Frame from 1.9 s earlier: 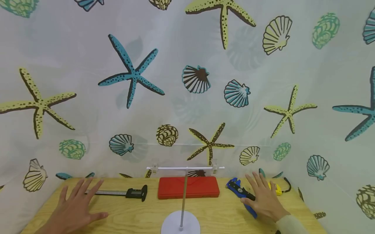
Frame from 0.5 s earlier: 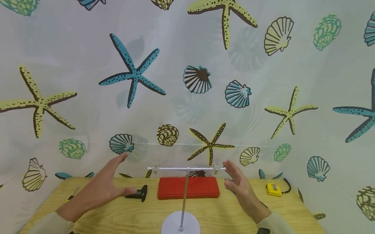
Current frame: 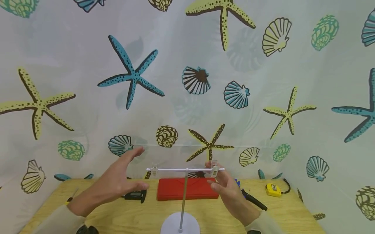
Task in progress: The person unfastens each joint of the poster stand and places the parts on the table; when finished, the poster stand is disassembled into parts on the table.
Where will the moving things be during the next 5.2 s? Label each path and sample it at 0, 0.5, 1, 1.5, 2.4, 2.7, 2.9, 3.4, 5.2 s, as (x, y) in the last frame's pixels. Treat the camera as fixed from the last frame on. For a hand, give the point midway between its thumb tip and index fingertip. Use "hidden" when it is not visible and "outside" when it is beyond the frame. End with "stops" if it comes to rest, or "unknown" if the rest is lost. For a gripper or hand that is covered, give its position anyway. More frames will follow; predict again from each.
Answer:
white crossbar with clear clips: (187, 170) (187, 170) (187, 170) (186, 170) (186, 170) (186, 170) (186, 170) (186, 170) (181, 158)
left hand: (142, 159) (159, 158) (170, 158) (172, 164) (171, 168) (171, 167) (171, 166) (170, 166) (167, 160)
right hand: (198, 166) (188, 166) (180, 168) (176, 170) stops

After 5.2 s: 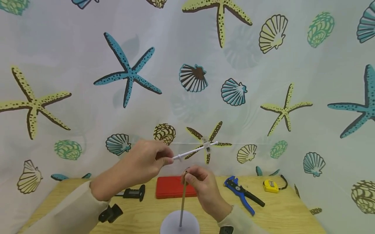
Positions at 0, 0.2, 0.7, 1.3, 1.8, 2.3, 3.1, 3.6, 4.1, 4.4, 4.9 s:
white crossbar with clear clips: (179, 156) (177, 159) (164, 165) (154, 175) (150, 187) (148, 198) (142, 220) (144, 224) (144, 225) stops
left hand: (165, 158) (164, 161) (156, 170) (150, 178) (146, 188) (142, 200) (135, 218) (136, 221) stops

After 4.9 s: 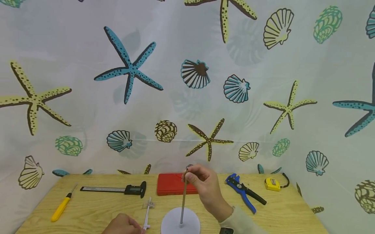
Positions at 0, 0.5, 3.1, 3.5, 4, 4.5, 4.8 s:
left hand: (137, 219) (150, 211) (174, 213) stops

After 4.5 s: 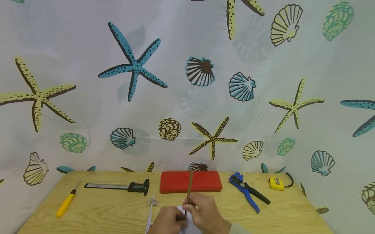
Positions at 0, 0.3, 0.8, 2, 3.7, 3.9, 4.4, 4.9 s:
thin metal rod: (189, 195) (188, 195) (204, 165) (207, 184) (220, 201) (219, 204) (217, 210) (217, 215)
right hand: (174, 196) (174, 195) (184, 171) (192, 184) (206, 208) (206, 210) (208, 217) (210, 221)

